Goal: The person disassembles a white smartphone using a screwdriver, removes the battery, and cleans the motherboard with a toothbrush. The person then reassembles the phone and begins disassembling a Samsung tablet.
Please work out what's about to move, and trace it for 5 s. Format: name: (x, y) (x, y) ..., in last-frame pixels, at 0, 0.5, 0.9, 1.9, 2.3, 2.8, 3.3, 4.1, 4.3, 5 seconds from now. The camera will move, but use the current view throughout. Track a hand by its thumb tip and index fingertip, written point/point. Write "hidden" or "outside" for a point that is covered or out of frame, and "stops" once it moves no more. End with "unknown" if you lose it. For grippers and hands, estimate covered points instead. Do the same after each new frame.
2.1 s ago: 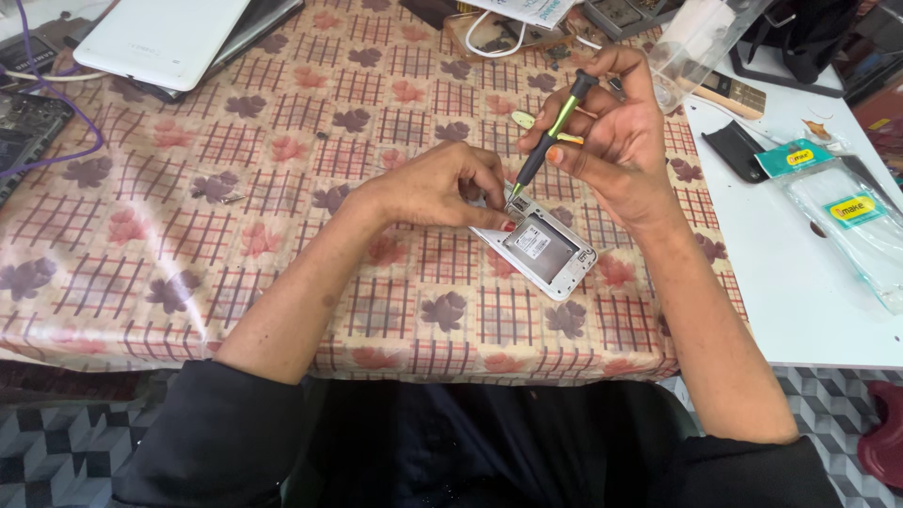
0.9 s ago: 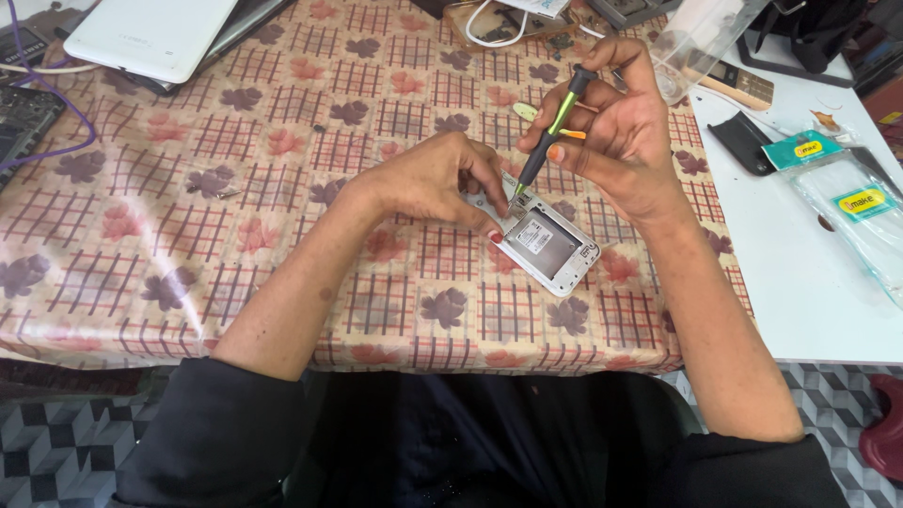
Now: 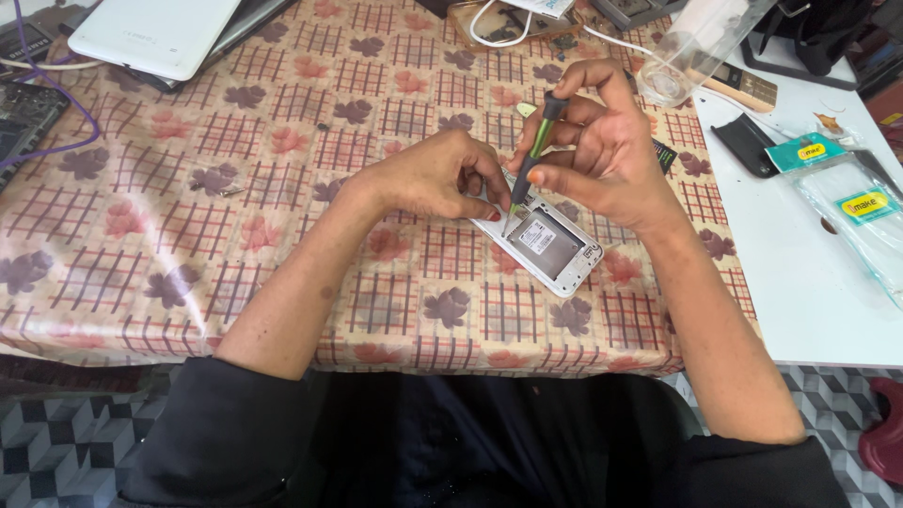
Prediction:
green and black screwdriver: (532, 158) (526, 169) (534, 169) (521, 170) (524, 180) (523, 174) (524, 173) stops
left hand: (491, 223)/(503, 210) (488, 221)/(500, 205) (484, 220)/(486, 206) (490, 210)/(501, 174) (479, 240)/(506, 179) (472, 248)/(501, 199) (477, 252)/(503, 195) (473, 246)/(505, 196) stops
right hand: (529, 174)/(565, 94) (508, 198)/(555, 114) (501, 188)/(553, 113) (502, 198)/(533, 122) (522, 218)/(546, 133) (519, 205)/(547, 121) (516, 191)/(544, 117) (519, 189)/(550, 118) stops

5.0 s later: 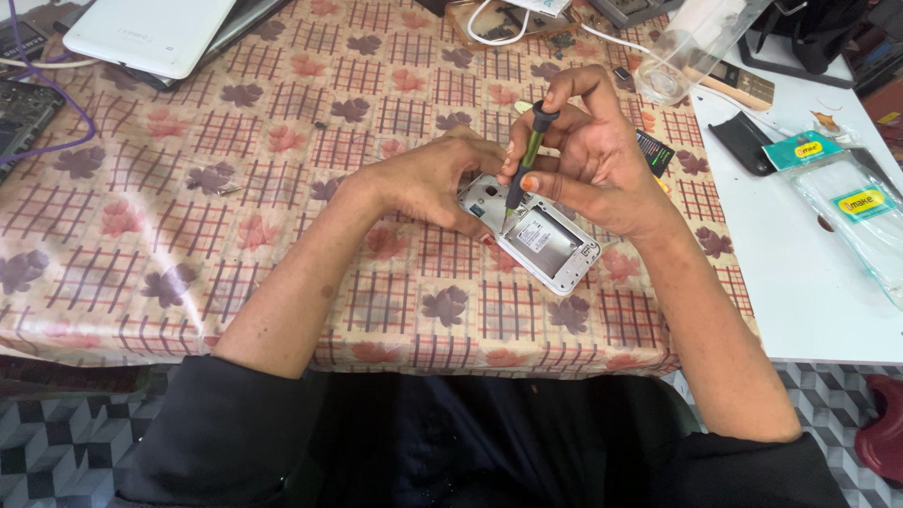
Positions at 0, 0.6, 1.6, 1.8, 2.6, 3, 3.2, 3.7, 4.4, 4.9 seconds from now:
white smartphone without back cover: (528, 233) (516, 222) (501, 205) (499, 203) (497, 202) (503, 202) (513, 202) (512, 201) (499, 188) (500, 98)
green and black screwdriver: (525, 165) (545, 148) (536, 181) (540, 186) (541, 182) (534, 182) (538, 176) (551, 208) (566, 141) (561, 170)
left hand: (473, 246)/(510, 191) (463, 234)/(508, 180) (484, 239)/(515, 182) (482, 241)/(522, 193) (477, 240)/(511, 184) (482, 203)/(503, 160) (484, 186)/(493, 148) (488, 204)/(495, 150) (489, 183)/(519, 106) (484, 146)/(480, 93)
right hand: (520, 183)/(552, 110) (540, 168)/(584, 92) (534, 195)/(551, 118) (528, 208)/(559, 133) (530, 197)/(561, 122) (530, 208)/(553, 130) (521, 201)/(556, 114) (558, 217)/(569, 161) (532, 144)/(537, 113) (517, 142)/(536, 95)

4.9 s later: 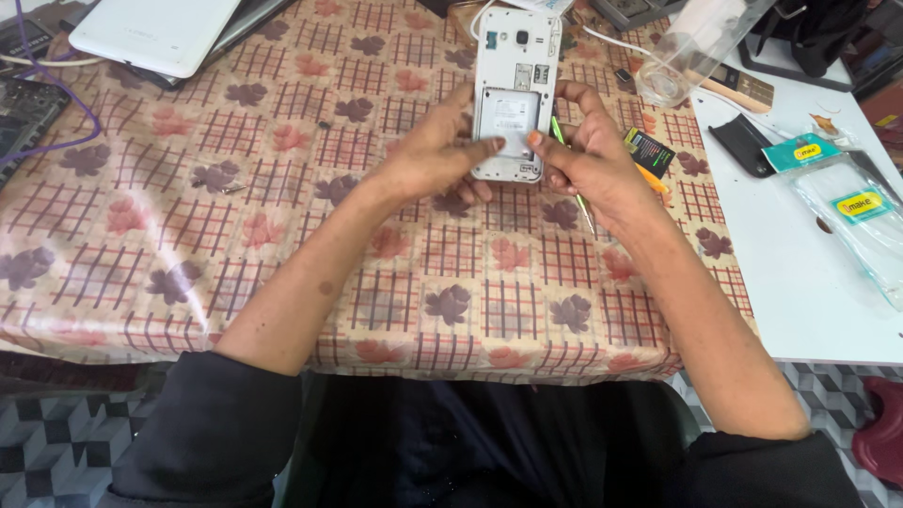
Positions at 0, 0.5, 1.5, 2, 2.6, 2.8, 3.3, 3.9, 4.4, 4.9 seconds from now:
white smartphone without back cover: (514, 96) (257, 10) outside stops
green and black screwdriver: (570, 169) (551, 129) (542, 157) (542, 157) (542, 157) (542, 157) (542, 157) hidden hidden hidden
black opened smartphone: (21, 121) (21, 121) (21, 121) outside (164, 146) (377, 229) (471, 237) (471, 240) (467, 261) (470, 250)
small phone motherboard: hidden hidden hidden hidden (300, 147) (452, 241) (528, 245) stops
left hand: (494, 144)/(490, 92) outside (45, 74)/(5, 34) (9, 178)/outside (167, 206)/(122, 56) (327, 272)/(384, 142) (449, 260)/(470, 189) (480, 278)/(508, 208) (523, 252)/(496, 215) (533, 225)/(508, 200)
right hand: (527, 141)/(546, 94) (533, 147)/(537, 104) (519, 178)/(519, 128) (526, 183)/(525, 133) (539, 178)/(525, 136) (547, 170)/(530, 133) (552, 177)/(527, 136) (531, 181)/(521, 168) (539, 204)/(526, 189) (537, 198)/(526, 181)

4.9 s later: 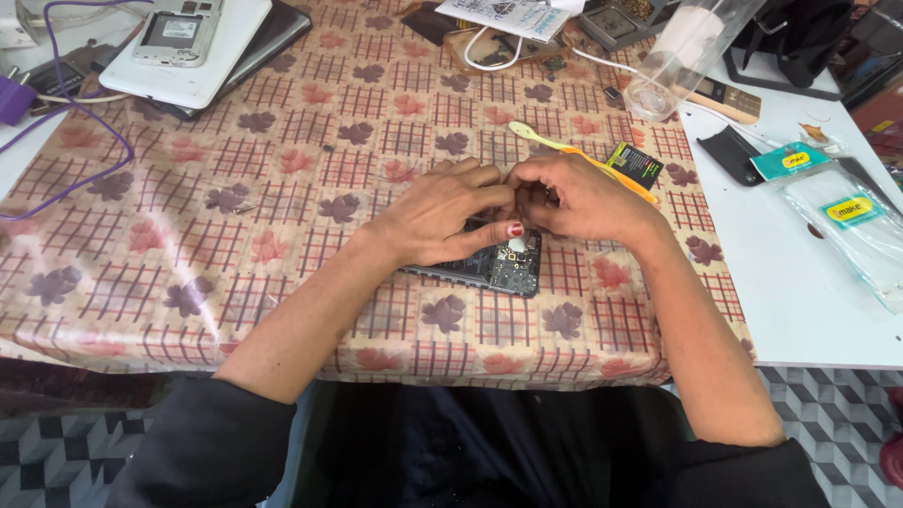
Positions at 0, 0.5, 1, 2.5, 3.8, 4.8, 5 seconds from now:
green and black screwdriver: hidden (542, 158) (564, 164) (518, 171) (528, 162) (570, 189) (570, 189)
black opened smartphone: (460, 262) (462, 262) (460, 256) (459, 259) (465, 257) (476, 263) (480, 264)
left hand: (520, 237)/(498, 214) (520, 238)/(493, 219) (468, 202)/(497, 186) (452, 298)/(485, 227) (468, 304)/(483, 232) (496, 318)/(516, 244) (499, 324)/(521, 247)
right hand: (526, 211)/(515, 196) (551, 190)/(533, 152) (562, 176)/(558, 124) (526, 159)/(540, 115) (538, 144)/(559, 106) (556, 168)/(567, 143) (553, 173)/(560, 152)

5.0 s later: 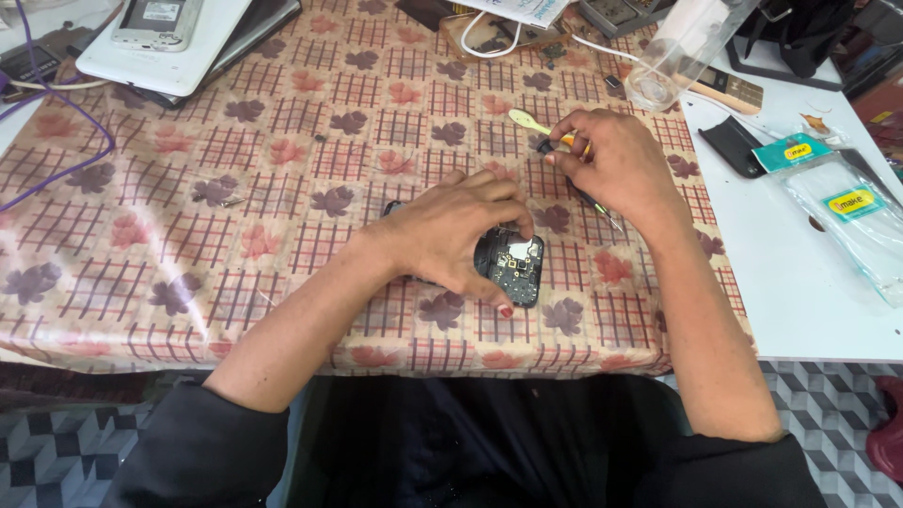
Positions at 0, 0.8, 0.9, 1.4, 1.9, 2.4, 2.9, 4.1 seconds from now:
black opened smartphone: (476, 254) (455, 249) (456, 250) (290, 216) stops
small phone motherboard: (518, 265) (515, 261) (515, 261) (515, 274) (511, 273) (514, 211) (550, 187) (512, 216)
yellow and orange toothbrush: (573, 141) (567, 135) (567, 134) (568, 135) (567, 131) (540, 114) (540, 114) (578, 139)
left hand: (495, 314)/(517, 236) (511, 313)/(534, 241) (513, 315)/(528, 241) (524, 235)/(524, 226) (544, 218)/(540, 203) (523, 166)/(529, 128) (541, 220)/(519, 200) (494, 257)/(507, 182)
right hand: (549, 159)/(556, 138) (557, 171)/(553, 137) (556, 172)/(553, 137) (550, 175)/(552, 136) (553, 168)/(548, 134) (544, 136)/(529, 155) (547, 106)/(545, 166) (579, 154)/(583, 138)

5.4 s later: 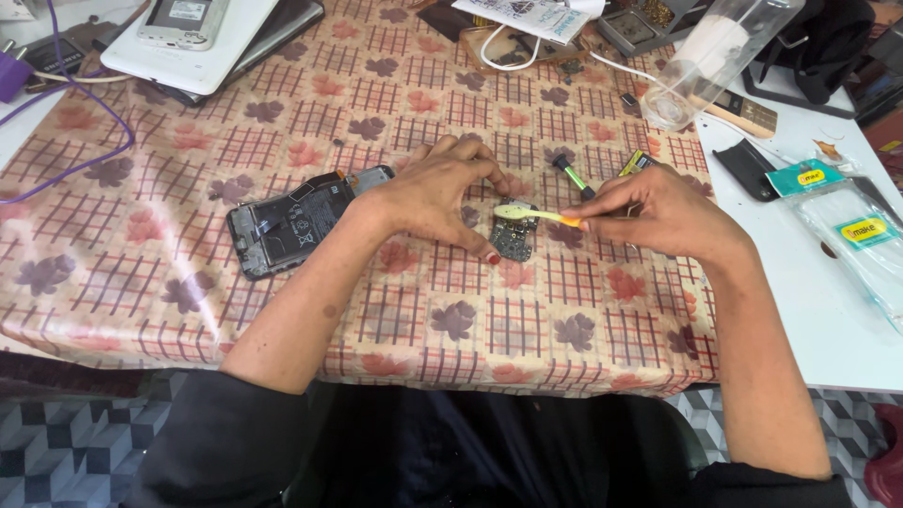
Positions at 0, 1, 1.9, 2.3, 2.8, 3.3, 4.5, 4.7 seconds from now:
yellow and orange toothbrush: (574, 222) (589, 208) (591, 224) (590, 214) (584, 202) (597, 205) stops
right hand: (588, 235)/(568, 214) (597, 219)/(580, 201) (597, 234)/(578, 216) (597, 224)/(578, 210) (593, 215)/(573, 200) (602, 217)/(581, 200) (591, 221)/(575, 208) (589, 223)/(573, 206)

